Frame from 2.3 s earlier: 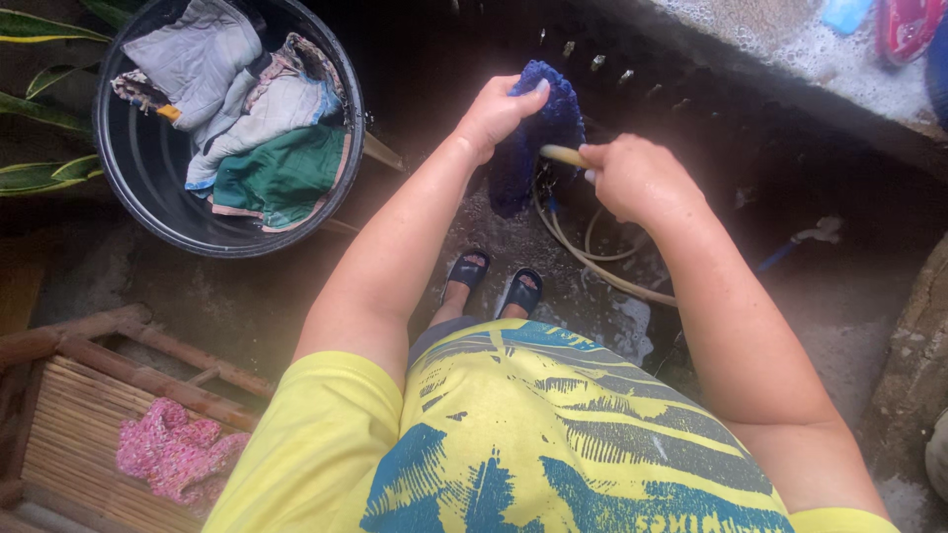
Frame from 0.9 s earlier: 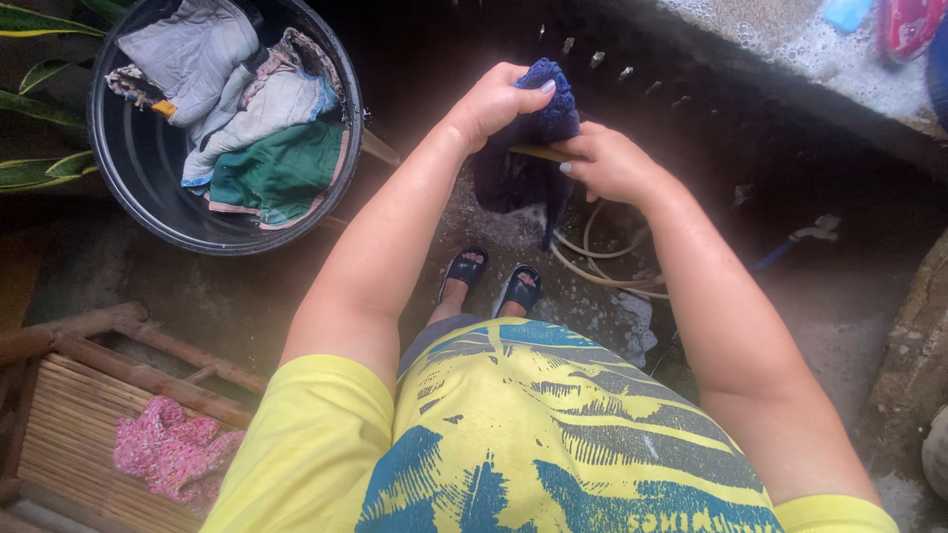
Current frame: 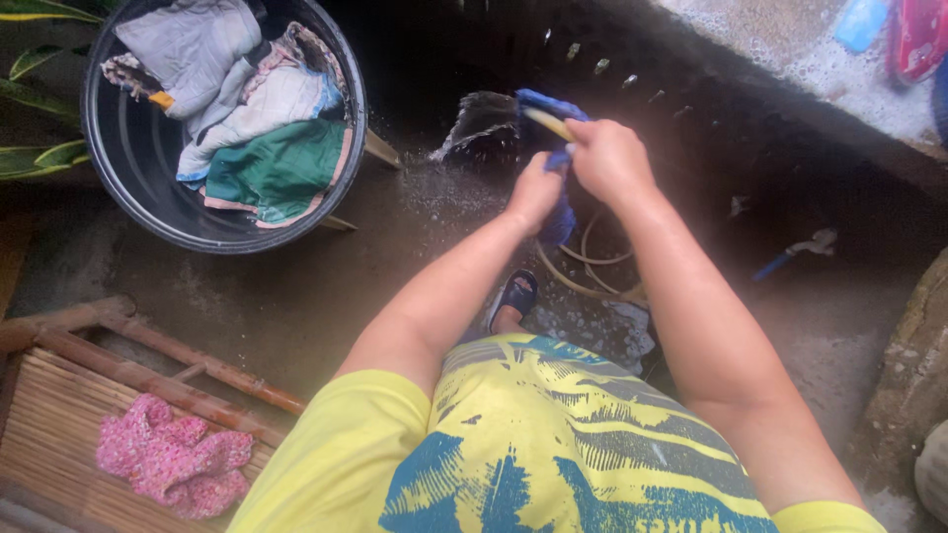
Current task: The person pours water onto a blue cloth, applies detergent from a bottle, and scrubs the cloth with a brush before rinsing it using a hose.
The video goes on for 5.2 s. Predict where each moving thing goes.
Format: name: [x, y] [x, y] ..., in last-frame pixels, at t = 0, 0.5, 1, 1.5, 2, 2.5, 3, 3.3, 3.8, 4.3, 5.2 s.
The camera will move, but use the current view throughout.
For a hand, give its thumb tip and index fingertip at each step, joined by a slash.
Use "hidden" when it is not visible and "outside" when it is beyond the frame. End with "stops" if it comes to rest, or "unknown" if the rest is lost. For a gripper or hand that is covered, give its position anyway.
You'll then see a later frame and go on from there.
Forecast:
blue cloth: [551, 166] [494, 184] [513, 154] [504, 159] [515, 144] [516, 156] [511, 156] [517, 138] [520, 130] [513, 138] [515, 136]
beige water hose: [554, 124] [567, 168] [593, 150] [564, 155] [540, 175] [583, 148] [569, 158] [545, 167] [530, 182] [561, 139] [584, 154]
left hand: [565, 162]/[550, 156] [525, 122]/[529, 123] [530, 110]/[527, 111] [544, 106]/[539, 103] [549, 98]/[549, 105] [556, 101]/[550, 102] [552, 93]/[546, 92] [548, 80]/[544, 84] [555, 62]/[554, 70] [557, 68]/[552, 70] [549, 66]/[543, 67]
right hand: [574, 150]/[569, 126] [594, 197]/[580, 171] [621, 174]/[608, 153] [605, 182]/[585, 158] [581, 197]/[552, 177] [615, 180]/[598, 158] [603, 188]/[581, 165] [580, 198]/[553, 173] [566, 208]/[546, 187] [598, 178]/[574, 147] [613, 180]/[597, 161]

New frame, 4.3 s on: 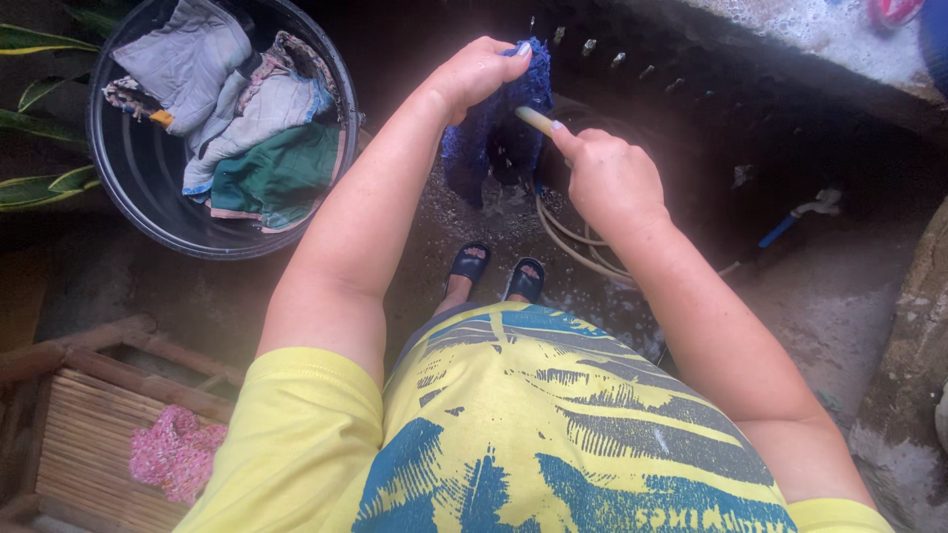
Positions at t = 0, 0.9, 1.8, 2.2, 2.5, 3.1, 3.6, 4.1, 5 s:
blue cloth: [496, 126] [498, 124] [502, 121] [499, 122] [495, 131] [493, 125] [507, 119] [520, 111] [517, 136]
beige water hose: [541, 123] [569, 137] [503, 158] [539, 139] [535, 125] [555, 131] [518, 139] [549, 133] [606, 243]
left hand: [533, 50]/[532, 53] [525, 49]/[522, 51] [525, 51]/[526, 68] [530, 48]/[533, 60] [529, 53]/[532, 63] [523, 53]/[527, 65] [520, 57]/[526, 73] [512, 30]/[522, 46] [441, 205]/[449, 234]
right hand: [582, 161]/[555, 130] [601, 162]/[583, 143] [546, 187]/[519, 164] [581, 184]/[550, 148] [575, 181]/[547, 136] [597, 172]/[571, 142] [557, 173]/[532, 147] [555, 174]/[544, 129] [529, 87]/[538, 126]

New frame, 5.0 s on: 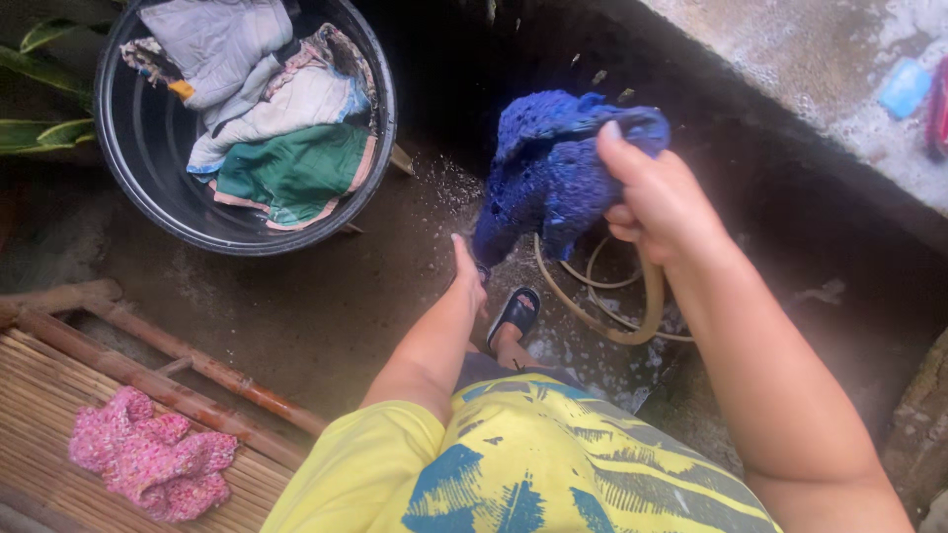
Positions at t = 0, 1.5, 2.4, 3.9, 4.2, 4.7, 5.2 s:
blue cloth: [560, 166] [531, 168] [523, 147] [537, 147] [528, 146] [536, 139] [538, 139]
beige water hose: [652, 289] [594, 166] [558, 190] [593, 164] [557, 164] [555, 188] [586, 186]
left hand: [465, 217]/[464, 244] [536, 138]/[535, 137] [551, 120]/[528, 119] [559, 126]/[545, 115] [564, 116]/[549, 109] [564, 96]/[547, 94] [567, 100]/[558, 93]
right hand: [603, 129]/[603, 166] [611, 200]/[608, 166] [584, 218]/[570, 188] [621, 199]/[608, 163] [593, 209]/[575, 171] [591, 226]/[571, 192] [618, 221]/[597, 189]

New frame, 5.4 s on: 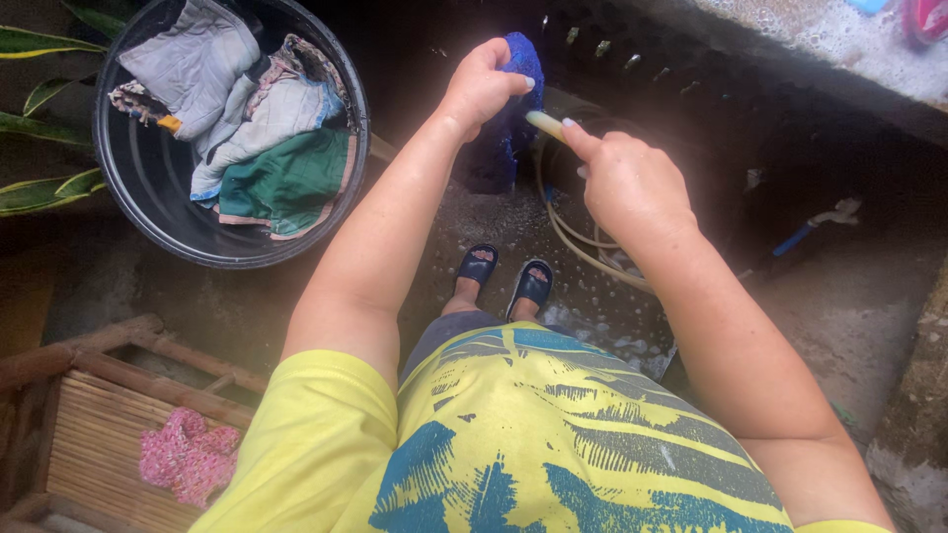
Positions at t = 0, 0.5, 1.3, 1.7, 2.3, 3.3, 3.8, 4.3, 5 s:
blue cloth: [504, 126] [502, 140] [526, 139] [534, 158] [529, 170] [509, 149] [512, 150] [508, 148] [505, 143]
beige water hose: [550, 126] [567, 142] [573, 151] [566, 119] [590, 151] [528, 160] [561, 164] [519, 180] [556, 143]
left hand: [529, 83]/[526, 67] [530, 97]/[521, 82] [538, 110]/[536, 107] [507, 148]/[522, 123] [529, 151]/[528, 144] [533, 105]/[534, 128] [540, 100]/[534, 109] [534, 101]/[522, 104] [534, 110]/[530, 109]
right hand: [592, 171]/[569, 131] [606, 174]/[584, 139] [541, 207]/[568, 167] [570, 175]/[583, 165] [611, 202]/[601, 157] [563, 200]/[541, 163] [592, 205]/[574, 167] [554, 215]/[531, 180] [589, 191]/[573, 153]

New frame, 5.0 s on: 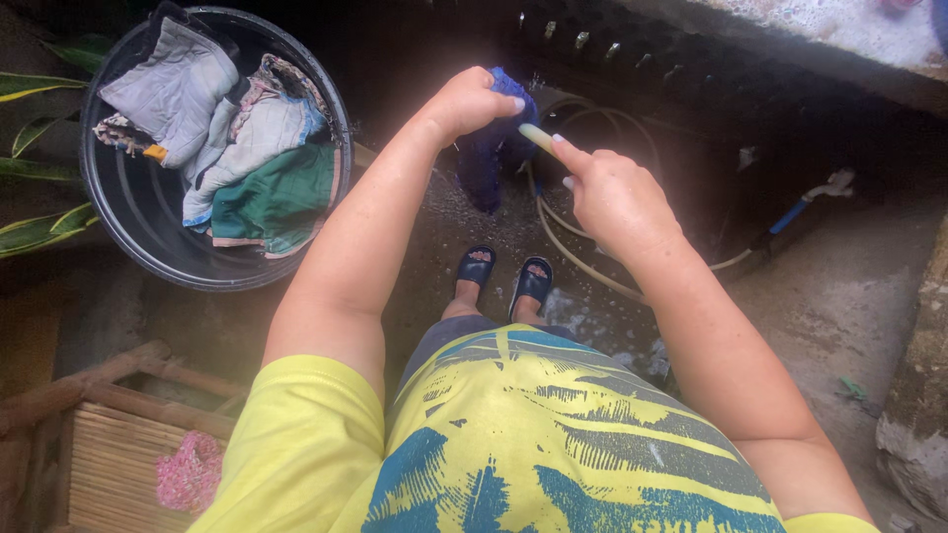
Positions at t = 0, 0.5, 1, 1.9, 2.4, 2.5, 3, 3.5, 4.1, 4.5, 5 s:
blue cloth: [492, 142] [486, 157] [508, 140] [506, 139] [509, 131] [508, 133] [503, 148] [505, 144] [511, 140] [493, 162] [497, 138]
beige water hose: [539, 138] [544, 139] [579, 171] [508, 162] [546, 155] [538, 146] [552, 123] [552, 163] [567, 160] [517, 143] [539, 183]
left hand: [518, 107]/[514, 106] [526, 119]/[505, 109] [537, 94]/[534, 104] [520, 104]/[523, 106] [525, 85]/[531, 86] [526, 90]/[531, 91] [524, 99]/[524, 112] [528, 96]/[527, 113] [535, 98]/[533, 109] [513, 119]/[517, 118] [508, 72]/[497, 82]
right hand: [575, 183]/[557, 146] [578, 181]/[558, 145] [607, 198]/[587, 168] [548, 199]/[524, 164] [582, 197]/[554, 158] [578, 192]/[553, 152] [587, 158]/[568, 120] [580, 196]/[548, 160] [596, 190]/[576, 156] [559, 189]/[532, 150] [567, 208]/[540, 179]

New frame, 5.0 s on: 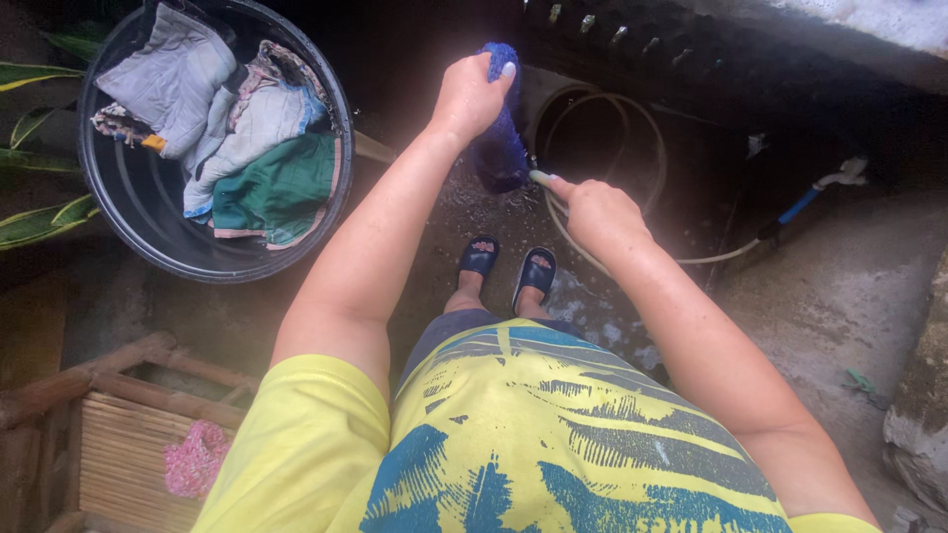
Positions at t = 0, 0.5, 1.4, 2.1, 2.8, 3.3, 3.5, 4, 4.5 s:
blue cloth: [499, 133] [495, 144] [532, 159] [597, 206] [703, 152] [789, 141] [789, 146] [803, 144] [771, 132]
beige water hose: [542, 179] [524, 155] [561, 117] [742, 113] [749, 87] [798, 42] [798, 43] [822, 65] [831, 182]
faucet on blue pipe: [849, 173] [849, 173] [849, 173] [849, 173] [849, 173] [881, 220] [853, 222] [867, 235] [867, 235]
left hand: [511, 66]/[499, 77] [521, 97]/[500, 99] [536, 128]/[538, 116] [693, 194]/[692, 164] [755, 116]/[733, 121] [796, 100]/[776, 112] [796, 98]/[774, 111] [826, 102]/[804, 118] [828, 82]/[815, 55]
right hand: [570, 205]/[543, 176] [568, 191]/[538, 158] [592, 161]/[573, 118] outside [813, 241]/[810, 239] [782, 232]/[802, 239] [774, 224]/[788, 228] [743, 251]/[745, 232] [782, 215]/[814, 190]

